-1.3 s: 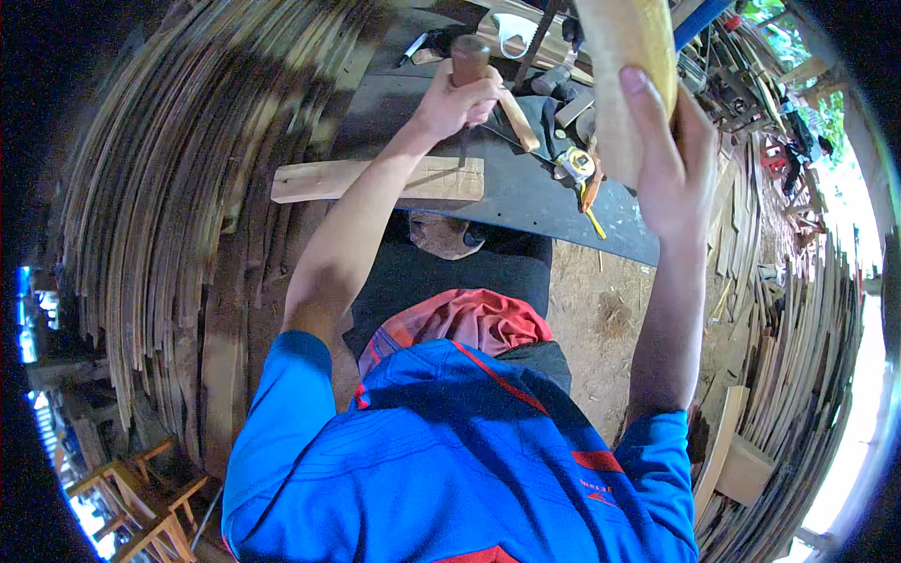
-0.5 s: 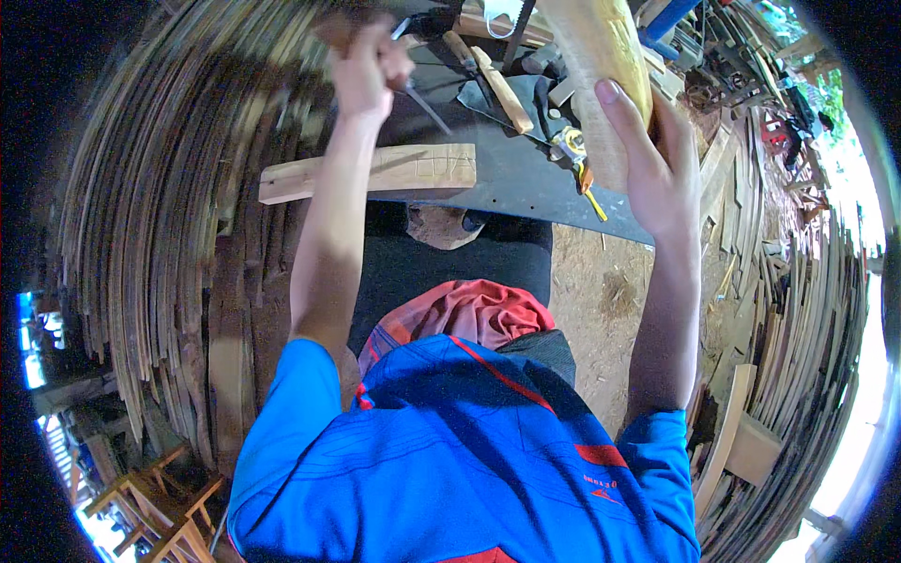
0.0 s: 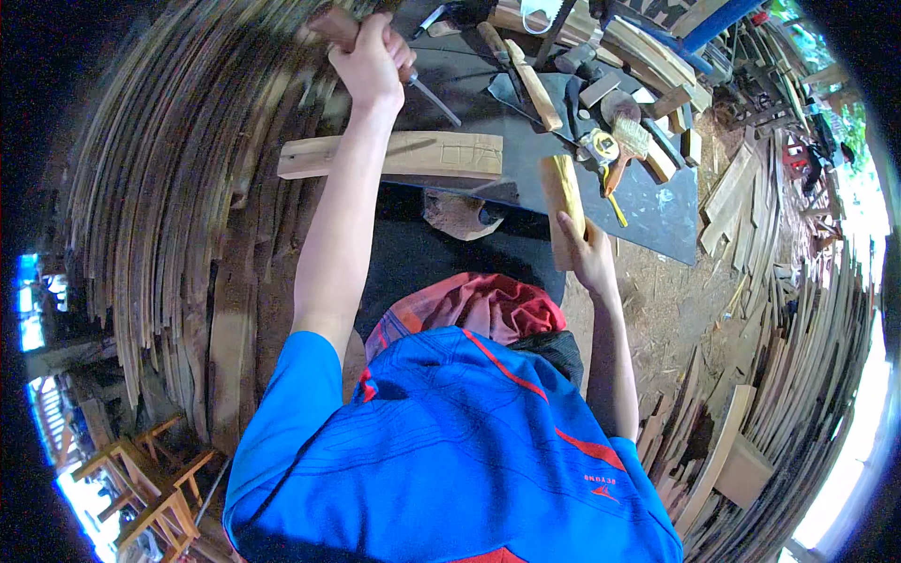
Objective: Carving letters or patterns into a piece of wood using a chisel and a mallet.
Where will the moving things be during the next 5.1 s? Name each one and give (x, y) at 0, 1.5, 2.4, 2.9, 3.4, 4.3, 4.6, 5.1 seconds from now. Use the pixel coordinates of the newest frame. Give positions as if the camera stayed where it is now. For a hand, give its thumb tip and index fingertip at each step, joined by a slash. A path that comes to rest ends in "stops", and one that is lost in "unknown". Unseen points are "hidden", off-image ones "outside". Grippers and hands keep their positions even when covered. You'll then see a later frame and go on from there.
chisel with brown wooden handle: (394, 66) (432, 65) (451, 56) (461, 58) stops
yellowish wooden block mallet: (563, 208) (556, 199) (594, 107) outside (514, 12) (625, 132) (626, 128) (614, 129)
left hand: (387, 14)/(375, 45) (450, 32)/(434, 41) (480, 34)/(466, 42) (496, 48)/(478, 53) (496, 46)/(476, 61) (488, 29)/(472, 47) stops
right hand: (561, 214)/(564, 229) (554, 202)/(561, 218) (593, 146)/(596, 149) outside/(544, 26) outside/(579, 47) (637, 158)/(629, 156) (637, 156)/(630, 155) (626, 156)/(621, 152)

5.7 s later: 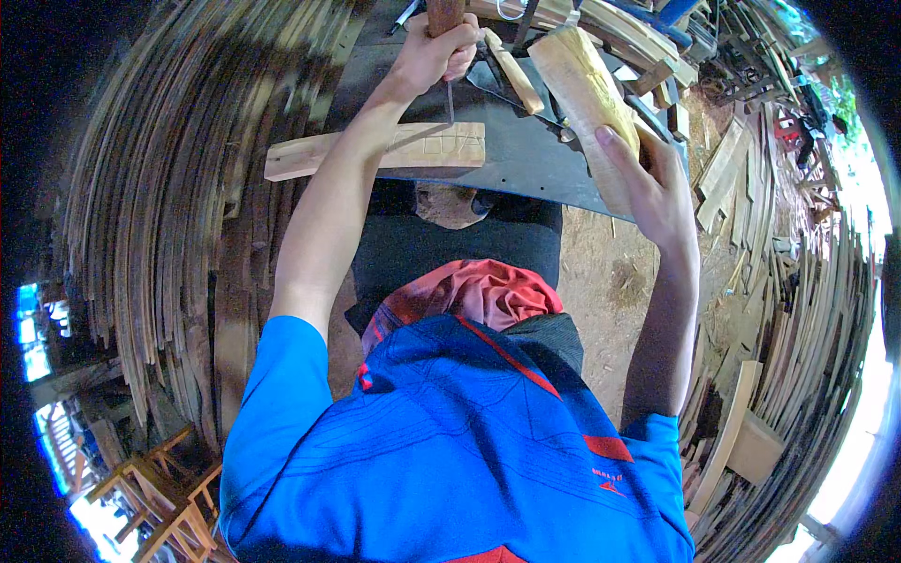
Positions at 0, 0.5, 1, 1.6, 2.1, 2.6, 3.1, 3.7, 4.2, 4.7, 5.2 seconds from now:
chisel with brown wooden handle: (448, 49) (452, 49) (466, 48) (435, 45) (434, 47) (426, 50) (399, 52) (399, 53) (418, 46) (429, 55) (417, 42)
yellowish wooden block mallet: (588, 106) (613, 21) outside (582, 59) (571, 65) (558, 45) outside (518, 16) outside outside (539, 11)
left hand: (483, 35)/(465, 50) (485, 40)/(476, 51) (496, 46)/(492, 52) (474, 32)/(467, 42) (465, 31)/(450, 45) (449, 37)/(427, 51) (390, 19)/(379, 39) (393, 25)/(385, 44) (424, 25)/(407, 42) (451, 38)/(427, 52) (418, 22)/(404, 37)
right hand: (600, 133)/(599, 133) (564, 11)/(583, 32) outside/(533, 7) (600, 89)/(603, 98) (589, 97)/(596, 106) (557, 65)/(580, 84) outside/(555, 42) (517, 41)/(563, 69) outside/(531, 13) outside/(509, 25) outside/(551, 22)

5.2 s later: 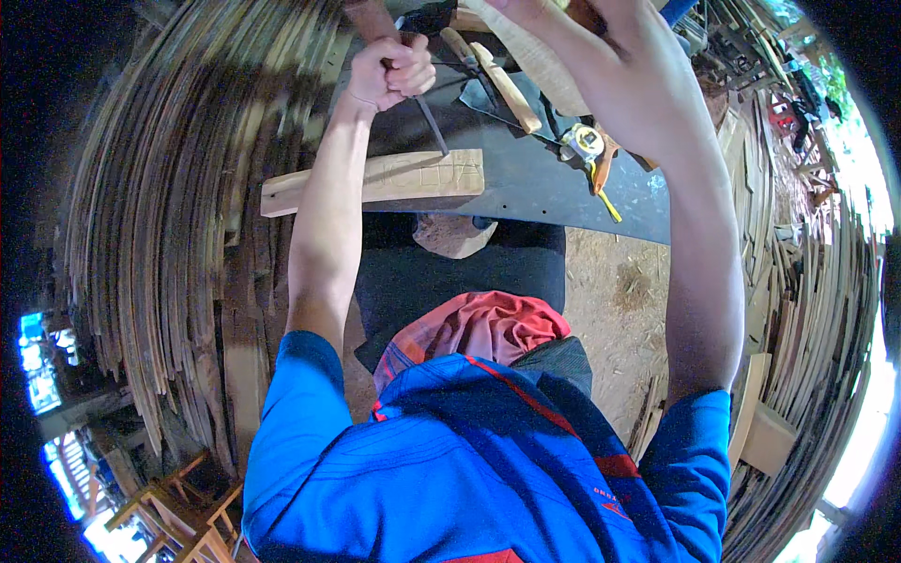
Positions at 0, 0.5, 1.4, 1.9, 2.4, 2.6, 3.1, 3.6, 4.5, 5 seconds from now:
chisel with brown wooden handle: (403, 70) (422, 68) (406, 88) (414, 94) (218, 343) (212, 390) (204, 383) (473, 356) (646, 256) (641, 253)
yellowish wooden block mallet: (535, 39) (536, 33) outside (479, 40) (611, 249) (587, 221) (545, 162) (550, 170) stops
left hand: (402, 48)/(388, 65) (428, 42)/(409, 59) (415, 58)/(393, 78) (438, 78)/(424, 89) (170, 347)/(188, 359) (171, 401)/(190, 409) (193, 353)/(209, 369) (484, 372)/(490, 341) (336, 283)/(328, 272) (402, 292)/(397, 261)
right hand: outside/(549, 51) outside/(513, 15) outside (526, 74)/(537, 90) (611, 259)/(608, 266) (590, 234)/(599, 239) (551, 184)/(572, 177) (461, 337)/(458, 280) (668, 248)/(635, 234) (662, 249)/(633, 230)

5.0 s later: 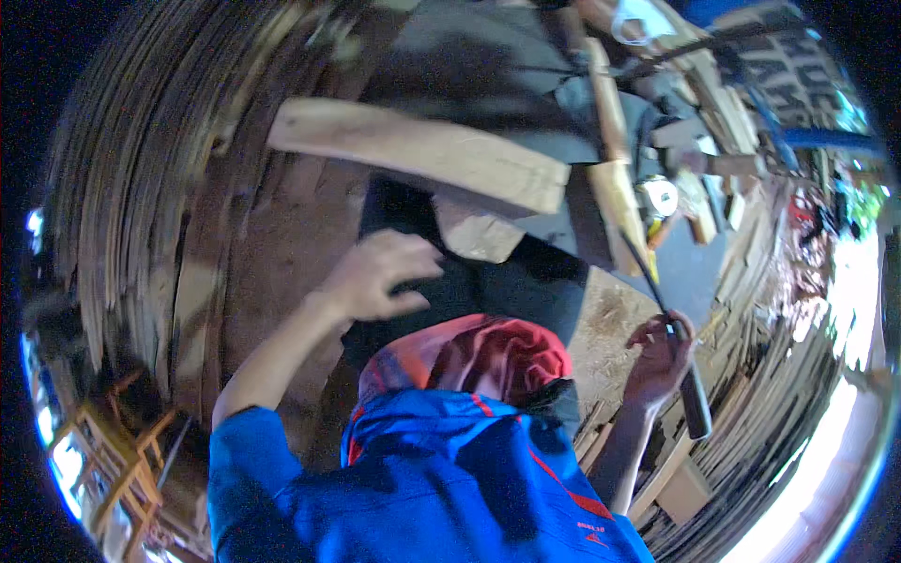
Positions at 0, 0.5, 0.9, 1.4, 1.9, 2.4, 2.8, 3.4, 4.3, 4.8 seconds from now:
chisel with brown wooden handle: (674, 335) (682, 347) (672, 343) (637, 271) (650, 274) (671, 305) (670, 316) (673, 317) (721, 298) (689, 240)
wooden plank with carved letters: (420, 149) (420, 149) (420, 149) (420, 149) (434, 155) (493, 201) (510, 213) (539, 210) (546, 212) (538, 209)
left hand: (417, 285)/(418, 244) (545, 346)/(564, 325) (553, 354)/(562, 322) (300, 158)/(287, 147) (328, 150)/(291, 126) (404, 176)/(361, 136) (453, 212)/(443, 121) (512, 227)/(511, 159) stops
right hand: (695, 343)/(674, 310) (688, 352)/(679, 328) (684, 354)/(668, 323) (651, 271)/(641, 247) (671, 282)/(655, 257) (681, 312)/(670, 285) (681, 322)/(672, 295) (689, 324)/(676, 301) (754, 285)/(725, 286) (696, 202)/(672, 227)

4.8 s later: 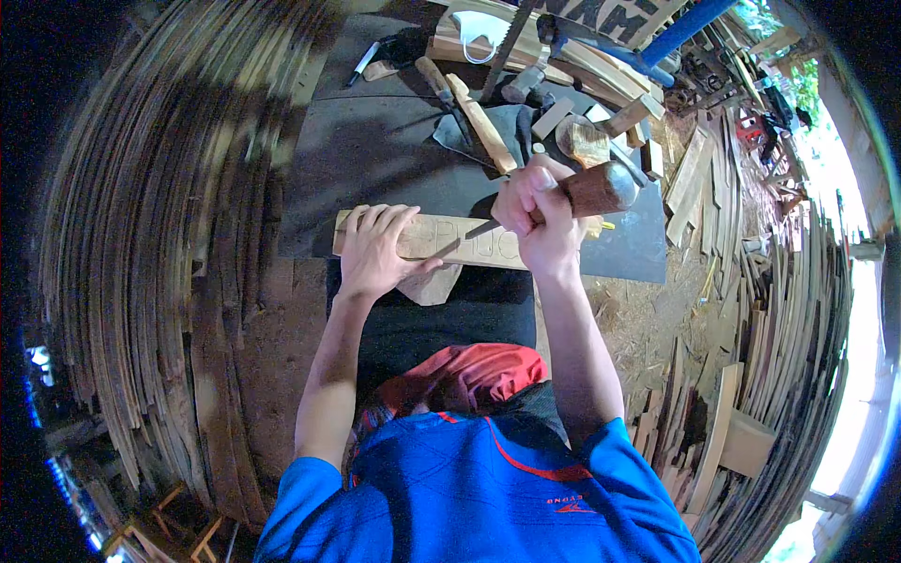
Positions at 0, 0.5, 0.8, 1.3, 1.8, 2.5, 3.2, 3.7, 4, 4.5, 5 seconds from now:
chisel with brown wooden handle: (546, 204) (521, 196) (516, 177) (498, 168) (505, 178) (491, 176) (498, 177) (346, 317) (279, 318) (288, 310) (237, 339)
yellowish wooden block mallet: (588, 224) (588, 224) (588, 224) (588, 224) (588, 224) (575, 159) (609, 135) (572, 261) (566, 276) (639, 236) (640, 240)
left hand: (439, 262)/(413, 205) (441, 263)/(414, 205) (442, 262)/(414, 206) (442, 261)/(415, 174) (545, 192)/(532, 184) (535, 182)/(510, 195) (542, 186)/(518, 202) (318, 312)/(319, 319) (206, 336)/(225, 349) (216, 316)/(231, 332) (149, 385)/(184, 393)
right hand: (530, 168)/(530, 201) (478, 179)/(492, 196) (473, 155)/(484, 174) (453, 149)/(467, 173) (487, 226)/(487, 171) (583, 188)/(588, 168) (617, 222)/(641, 174) (567, 279)/(576, 280) (558, 287)/(569, 286) (629, 249)/(648, 253) (614, 263)/(636, 259)

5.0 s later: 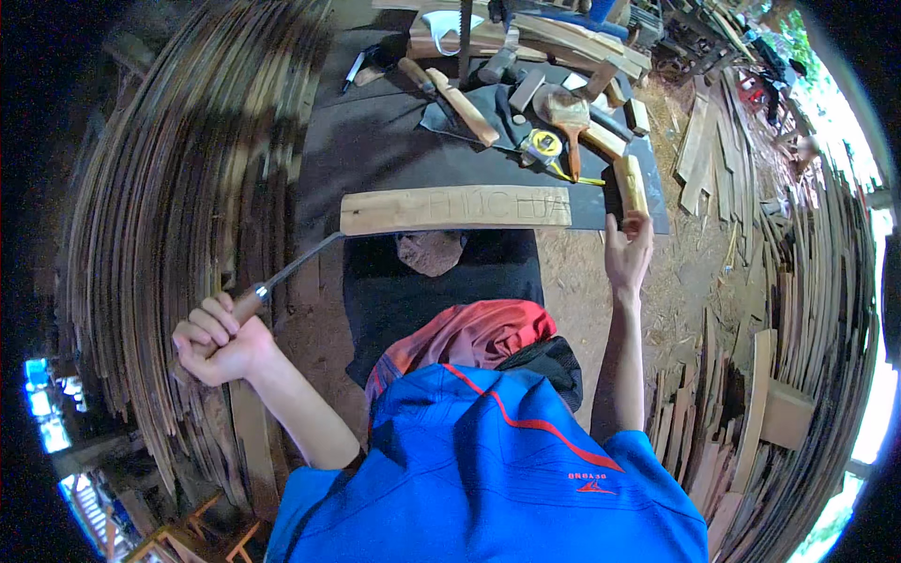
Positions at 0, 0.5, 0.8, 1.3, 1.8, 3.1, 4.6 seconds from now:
chisel with brown wooden handle: (253, 298) (333, 240) (434, 263) (570, 253) (593, 265) (515, 277) (318, 241)
wooden plank with carved letters: (456, 207) (456, 207) (456, 207) (456, 207) (460, 208) (457, 198) (448, 189)
left hand: (173, 337)/(204, 345) (253, 280)/(277, 250) (376, 300)/(398, 235) (416, 284)/(399, 239) (427, 238)/(389, 175) (431, 225)/(390, 186) (262, 231)/(320, 227)
right hand: (609, 218)/(632, 212) (449, 326)/(442, 283) (452, 281)/(447, 271) (568, 266)/(574, 237) (585, 274)/(595, 262) (517, 296)/(525, 274) (626, 211)/(648, 211)

